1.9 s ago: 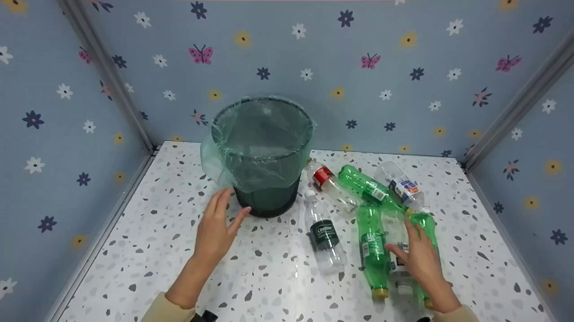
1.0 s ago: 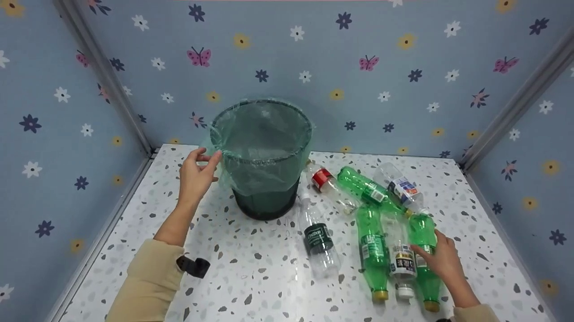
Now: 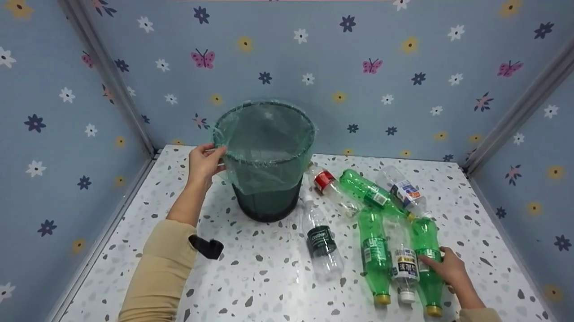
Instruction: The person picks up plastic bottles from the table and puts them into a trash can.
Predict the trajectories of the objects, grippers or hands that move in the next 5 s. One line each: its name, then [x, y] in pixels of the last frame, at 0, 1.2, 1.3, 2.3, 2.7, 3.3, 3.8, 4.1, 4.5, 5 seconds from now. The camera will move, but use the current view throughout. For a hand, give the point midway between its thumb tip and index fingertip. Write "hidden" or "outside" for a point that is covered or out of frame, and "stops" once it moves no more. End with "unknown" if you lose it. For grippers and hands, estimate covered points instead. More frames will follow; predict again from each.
green plastic bottle with yellow cap: [428, 260] [426, 246] [425, 243] [369, 173] [337, 143] [281, 125] [270, 140] [277, 157] hidden hidden
right hand: [424, 247] [423, 230] [421, 227] [363, 159] [330, 133] [275, 118] [261, 132] [264, 137] [272, 134] [294, 136]

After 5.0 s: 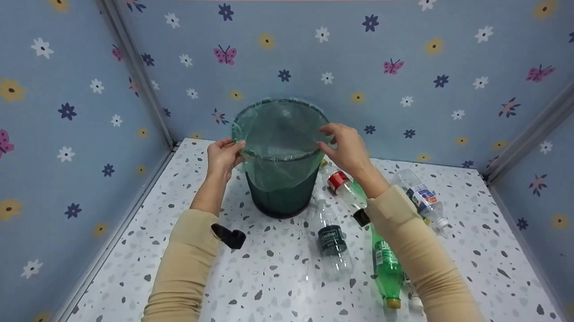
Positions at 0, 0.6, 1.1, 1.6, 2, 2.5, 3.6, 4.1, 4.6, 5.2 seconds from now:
clear water bottle with dark green label: [332, 240] [332, 240] [332, 240] [332, 240] [330, 238] [332, 238] [352, 215] [358, 190] [347, 159] [317, 127]
right hand: [312, 134] [325, 169] [328, 204] [329, 230] [327, 238] [329, 238] [351, 217] [358, 193] [349, 162] [321, 129]

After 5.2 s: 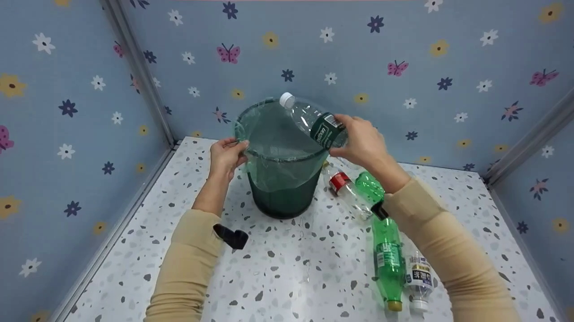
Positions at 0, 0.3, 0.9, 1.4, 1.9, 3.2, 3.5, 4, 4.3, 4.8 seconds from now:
clear water bottle with dark green label: [323, 129] [309, 124] [288, 137] hidden hidden hidden hidden hidden hidden hidden
right hand: [326, 130] [311, 123] [289, 130] [291, 126] [310, 122] [355, 186] [364, 206] [377, 236] [382, 248] [383, 255]

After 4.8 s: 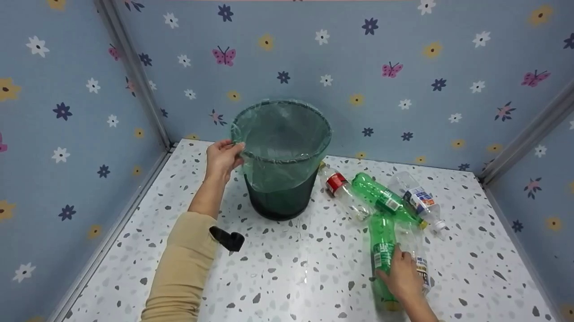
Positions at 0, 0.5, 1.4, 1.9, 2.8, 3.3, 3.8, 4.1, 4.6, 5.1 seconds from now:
green plastic bottle with yellow cap: [383, 256] [383, 256] [386, 248] [383, 228] [362, 177] [340, 149] [313, 133] [302, 132] [285, 145] [271, 149]
right hand: [380, 256] [379, 257] [383, 247] [381, 226] [363, 178] [340, 151] [311, 134] [297, 132] [285, 136] [292, 126]

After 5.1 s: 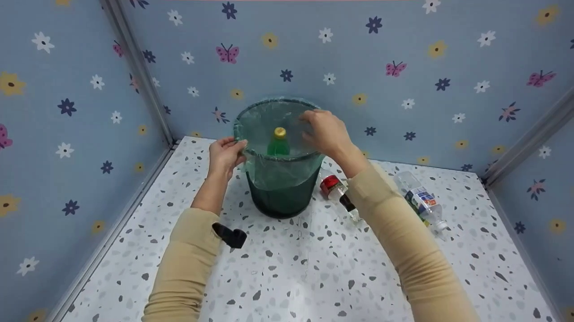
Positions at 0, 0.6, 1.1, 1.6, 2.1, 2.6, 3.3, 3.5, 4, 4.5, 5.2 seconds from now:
clear bottle with white, yellow and black label: [408, 269] [408, 269] [408, 269] [408, 269] [408, 269] [408, 269] [412, 262] [412, 262] [411, 262] [409, 261] [406, 243]
right hand: [294, 124] [323, 127] [344, 147] [358, 179] [375, 214] [394, 243] [411, 257] [411, 259] [410, 263] [408, 265] [405, 245]

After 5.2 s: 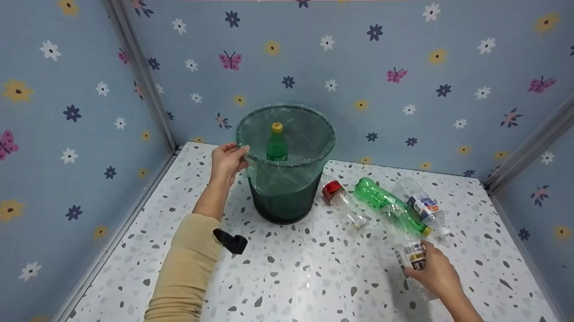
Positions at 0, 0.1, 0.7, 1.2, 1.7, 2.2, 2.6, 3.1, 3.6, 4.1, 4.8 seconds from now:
clear bottle with white, yellow and black label: [409, 250] [408, 243] [400, 206] [381, 172] [347, 145] [316, 128] [303, 131] [297, 146] stops
right hand: [408, 252] [407, 246] [403, 208] [382, 175] [349, 147] [319, 130] [305, 129] [306, 132] [315, 125] [343, 138] [348, 172]

